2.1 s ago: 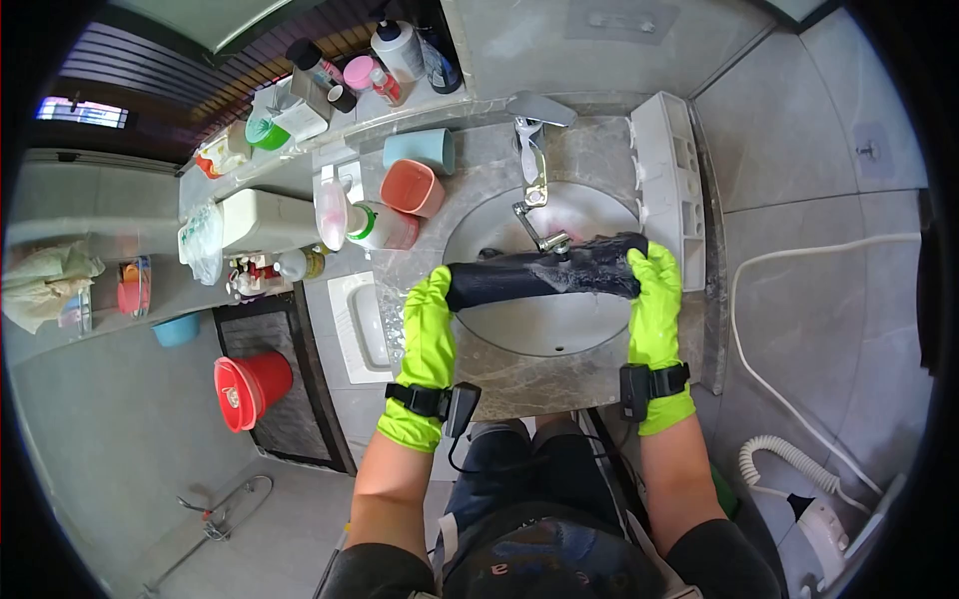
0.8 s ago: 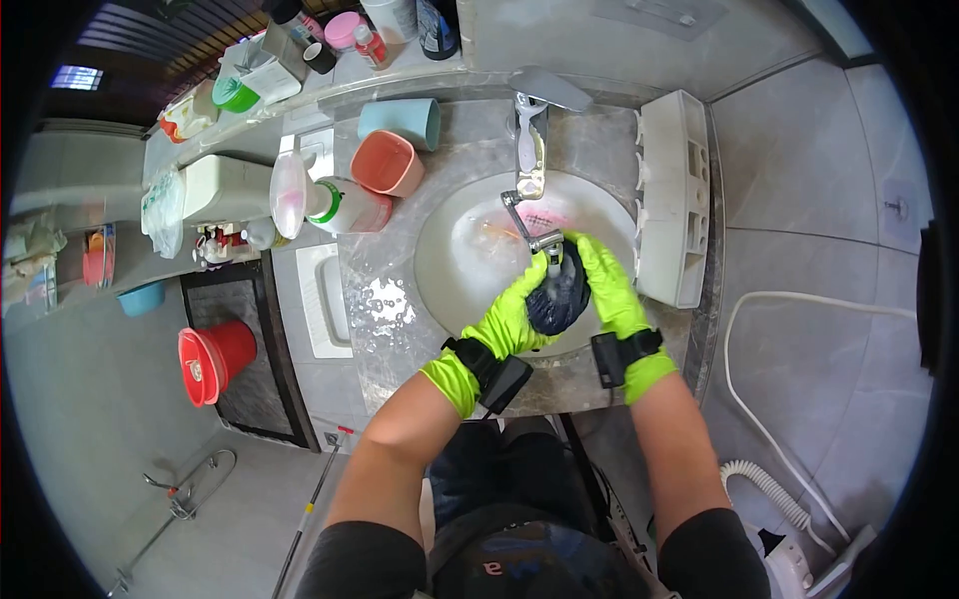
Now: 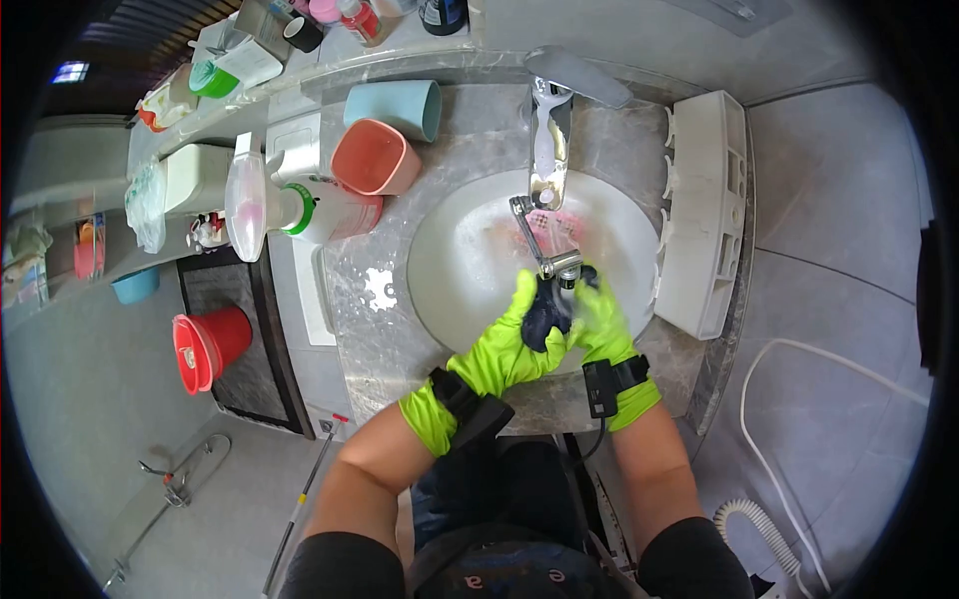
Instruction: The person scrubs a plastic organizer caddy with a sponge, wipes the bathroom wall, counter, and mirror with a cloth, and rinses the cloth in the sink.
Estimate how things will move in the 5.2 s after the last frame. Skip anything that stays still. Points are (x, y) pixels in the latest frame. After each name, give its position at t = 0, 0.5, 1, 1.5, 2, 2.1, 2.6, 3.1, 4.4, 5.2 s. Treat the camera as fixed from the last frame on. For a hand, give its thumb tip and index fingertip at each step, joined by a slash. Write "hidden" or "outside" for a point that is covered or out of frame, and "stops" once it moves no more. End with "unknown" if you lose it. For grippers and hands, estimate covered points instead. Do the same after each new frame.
dark navy cloth: (548, 311) (562, 352) (574, 286) (565, 300) (564, 304) (564, 316) (551, 292) (557, 317) (553, 314) (602, 373)
chrome faucet lever: (578, 76) (578, 76) (578, 76) (574, 75) (581, 76) (581, 76) (581, 76) (581, 76) (579, 80) (579, 99)
left hand: (523, 284)/(558, 292) (593, 339)/(588, 334) (590, 285)/(591, 277) (576, 302)/(587, 299) (530, 245)/(574, 261) (528, 246)/(573, 267) (536, 246)/(571, 263) (547, 280)/(551, 290) (530, 274)/(567, 279) (557, 314)/(620, 351)
right hand: (567, 285)/(559, 265) (532, 287)/(541, 273) (596, 250)/(608, 212) (576, 156)/(609, 67) (612, 265)/(597, 240) (597, 273)/(573, 263) (528, 305)/(550, 262) (552, 277)/(562, 274) (613, 184)/(611, 106) (627, 353)/(647, 344)

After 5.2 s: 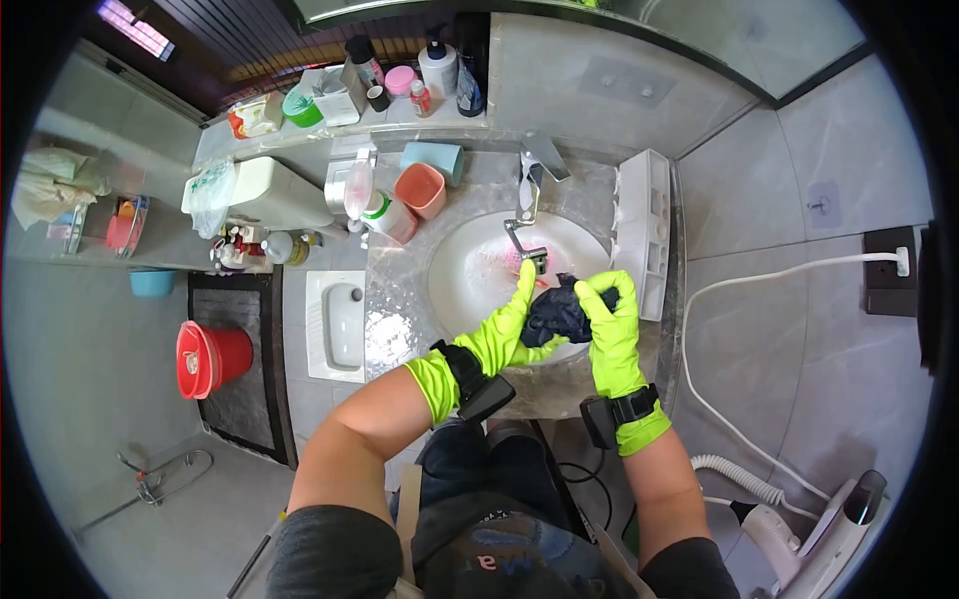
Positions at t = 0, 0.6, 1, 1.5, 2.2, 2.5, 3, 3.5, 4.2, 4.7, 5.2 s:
dark navy cloth: (562, 313) (539, 320) (561, 328) (558, 332) (548, 326) (550, 321) (577, 312) (553, 374) hidden hidden hidden
left hand: (531, 272)/(576, 309) (555, 341)/(572, 295) (575, 317)/(578, 309) (529, 305)/(575, 304) (561, 369)/(573, 342) (569, 335)/(571, 313) (544, 327)/(557, 311) (603, 384)/(636, 356) unknown
right hand: (575, 293)/(587, 287) (522, 347)/(516, 305) (549, 290)/(550, 298) (593, 286)/(568, 294) (508, 310)/(495, 300) (519, 297)/(508, 296) (654, 270)/(629, 256) (598, 416)/(591, 293) unknown

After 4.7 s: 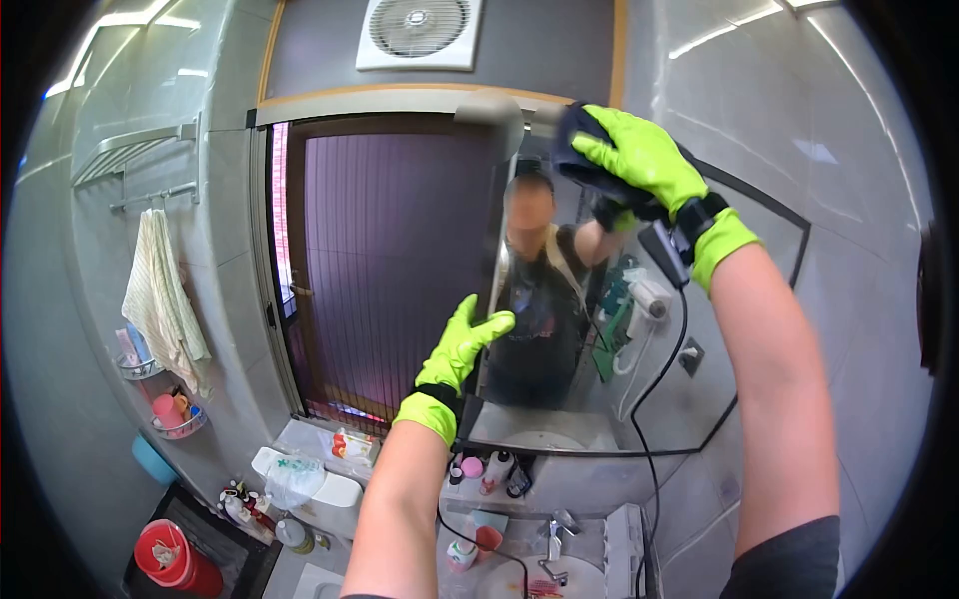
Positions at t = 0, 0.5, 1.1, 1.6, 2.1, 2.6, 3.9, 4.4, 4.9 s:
dark navy cloth: (607, 162) (559, 162) (742, 230) (778, 220) (778, 240) (724, 191) (449, 382) (508, 268) (559, 419)
left hand: (508, 321)/(470, 300) (507, 322)/(472, 294) (496, 320)/(458, 304) (494, 320)/(456, 306) (483, 319)/(447, 307) (491, 320)/(452, 304) (425, 483)/(425, 451) (554, 279)/(514, 246) (545, 443)/(557, 424)
right hand: (584, 117)/(597, 99) (532, 113)/(538, 102) (744, 191)/(747, 172) (755, 180)/(761, 178) (777, 197)/(782, 192) (676, 146)/(682, 145) (468, 347)/(452, 343) (648, 436)/(648, 394) (640, 548)/(650, 521)

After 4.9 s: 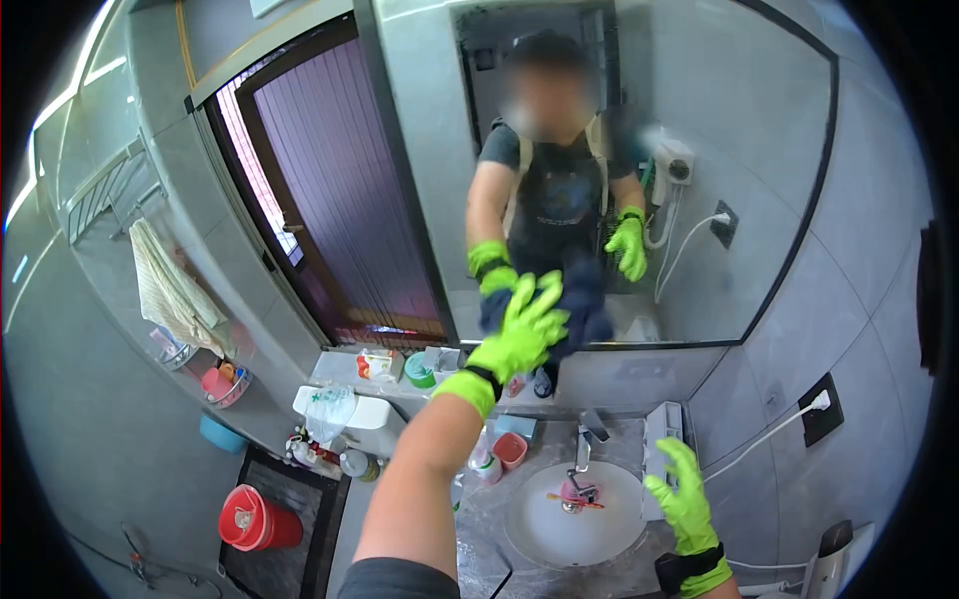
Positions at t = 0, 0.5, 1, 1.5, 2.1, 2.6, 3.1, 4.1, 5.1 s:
dark navy cloth: (557, 310) (647, 43) (633, 236) (818, 153) (662, 373) (721, 334) (465, 322) (681, 355) (711, 440)
left hand: (544, 341)/(554, 317) (674, 65)/(660, 7) (644, 254)/(633, 201) (824, 172)/(827, 130) (652, 384)/(658, 376) (698, 357)/(711, 341) (472, 318)/(434, 317) (702, 350)/(687, 355) (682, 487)/(713, 425)
right hand: (651, 481)/(668, 443) (722, 475)/(737, 450) (723, 522)/(725, 511) (781, 501)/(785, 490) (769, 503)/(772, 493) (774, 503)/(774, 491) (771, 495)/(772, 484) (771, 497)/(771, 490) (724, 435)/(712, 415)

